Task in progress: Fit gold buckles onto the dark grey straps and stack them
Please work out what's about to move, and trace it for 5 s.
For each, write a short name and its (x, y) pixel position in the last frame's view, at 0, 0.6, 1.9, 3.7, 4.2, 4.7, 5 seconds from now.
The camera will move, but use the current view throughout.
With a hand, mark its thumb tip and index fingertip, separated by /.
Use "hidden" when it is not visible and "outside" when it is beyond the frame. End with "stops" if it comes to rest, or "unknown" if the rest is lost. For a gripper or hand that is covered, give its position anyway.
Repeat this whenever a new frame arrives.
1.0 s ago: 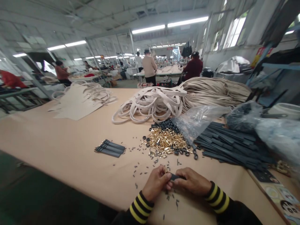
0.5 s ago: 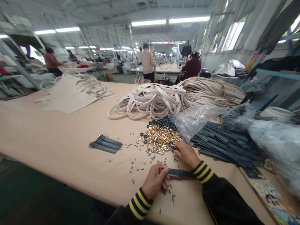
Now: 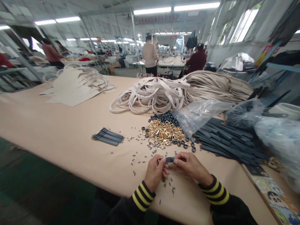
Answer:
dark grey strap with gold buckle: (172, 160) (171, 162) (177, 168) hidden (104, 142) stops
dark grey strap: hidden hidden hidden hidden (216, 150) (171, 156) (170, 159)
small dark keeper loop: (173, 159) (170, 161) (180, 168) hidden hidden hidden hidden
left hand: (167, 158)/(164, 161) (168, 160)/(166, 164) (170, 163)/(168, 167) unknown
right hand: (175, 160)/(176, 164) (173, 163)/(173, 162) (182, 172)/(185, 178) (178, 157)/(176, 159) (213, 151)/(212, 149) (176, 156)/(177, 158) (171, 159)/(171, 161)

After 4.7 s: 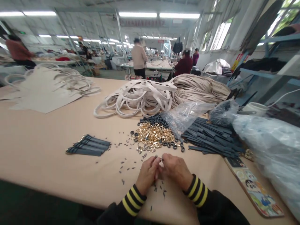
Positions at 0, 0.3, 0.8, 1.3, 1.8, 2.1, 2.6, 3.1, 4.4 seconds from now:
dark grey strap: (162, 159) (161, 162) (168, 173) (165, 161) (166, 158) (161, 168) (160, 167) (161, 165) (160, 168)
left hand: (159, 159)/(160, 165) (156, 157)/(157, 167) (152, 156)/(151, 163) (153, 156)/(156, 161) (152, 158)/(150, 164) (157, 163)/(154, 168) (154, 158)/(154, 168) (159, 163)/(159, 164) (158, 163)/(158, 170)
right hand: (167, 159)/(167, 160) (162, 162)/(161, 164) (163, 167)/(162, 168) (166, 156)/(167, 158) (172, 168)/(169, 173) (165, 167)/(164, 168) (162, 169)/(163, 171) (161, 167)/(162, 168) (161, 167)/(164, 175)

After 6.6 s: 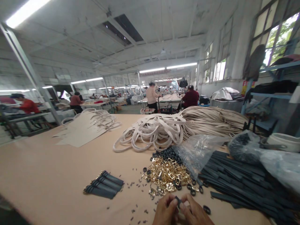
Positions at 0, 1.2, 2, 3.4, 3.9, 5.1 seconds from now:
dark grey strap: (179, 202) (187, 199) (182, 203) (180, 211) (179, 219) (171, 211)
gold buckle: hidden hidden (177, 207) (171, 199) (169, 209) (176, 216)
left hand: (178, 199)/(178, 204) (170, 188)/(172, 192) (175, 213)/(178, 218) (171, 201)/(171, 204) (171, 208)/(168, 209) (175, 210)/(175, 215)
right hand: (181, 202)/(182, 206) (184, 203)/(185, 207) (180, 213)/(180, 214) (181, 212)/(181, 217) (181, 221)/outside (181, 217)/(180, 219)

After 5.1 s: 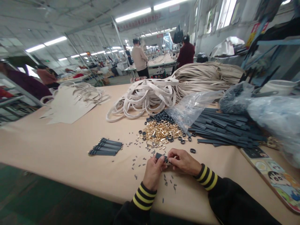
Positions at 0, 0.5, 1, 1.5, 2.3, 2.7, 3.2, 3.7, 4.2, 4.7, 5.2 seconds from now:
dark grey strap: (161, 157) (162, 158) (165, 159) (163, 166) (164, 164) (168, 164) (168, 164) (180, 163) (179, 161) (174, 154) (170, 156)
gold buckle: (166, 160) (167, 162) hidden hidden (168, 164) (165, 163) (163, 162) (163, 160) (163, 159) stops
small dark keeper loop: (193, 151) (193, 151) (193, 151) (193, 151) (193, 151) (193, 151) (193, 151) (193, 151) (188, 147) (179, 146) (170, 156)
right hand: (169, 160)/(169, 161) (170, 160)/(170, 159) (170, 159)/(171, 157) (168, 166)/(171, 162) (170, 166)/(173, 169) (169, 167)/(171, 167) (171, 167)/(172, 166) (186, 155)/(187, 151) (188, 150)/(190, 150) (183, 147)/(177, 146) (173, 157)/(172, 157)

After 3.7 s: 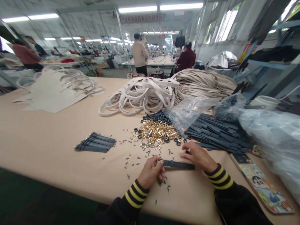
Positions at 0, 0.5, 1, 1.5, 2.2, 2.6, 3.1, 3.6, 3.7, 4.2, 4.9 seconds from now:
dark grey strap: (176, 164) (175, 162) (171, 156) (167, 157) (165, 159) (164, 158) (170, 159) (169, 163) (169, 164) (173, 162) (172, 165)
small dark keeper loop: (187, 152) (184, 150) (177, 148) (167, 157) (166, 159) (163, 158) hidden hidden hidden hidden (171, 165)
left hand: (166, 160)/(163, 166) (164, 159)/(161, 164) (161, 155)/(159, 161) (161, 157)/(160, 163) (162, 158)/(160, 163) (162, 157)/(160, 163) (161, 159)/(166, 166) (162, 159)/(163, 168) (163, 159)/(165, 167) (167, 163)/(165, 166) (169, 165)/(166, 166)
right hand: (182, 157)/(183, 153) (183, 153)/(185, 152) (180, 149)/(174, 148) (169, 158)/(168, 158) (168, 158)/(164, 162) (165, 160)/(163, 161) (164, 161)/(162, 167) (165, 160)/(167, 164) (165, 160)/(167, 164) (173, 156)/(171, 153) (176, 167)/(178, 172)

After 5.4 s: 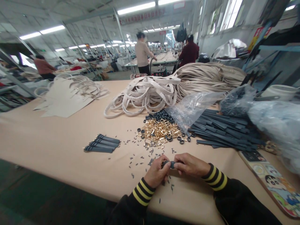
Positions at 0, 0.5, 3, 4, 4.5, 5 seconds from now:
dark grey strap: (173, 165) (173, 164) (98, 152) stops
dark grey strap: hidden hidden (171, 149) (176, 164) (192, 151) (174, 173)
gold buckle: (164, 164) (165, 162) (85, 149) stops
left hand: (171, 162)/(169, 166) (170, 162)/(169, 164) (163, 149)/(165, 148) (156, 145)/(155, 147) (157, 146)/(162, 149) (156, 145)/(155, 147)

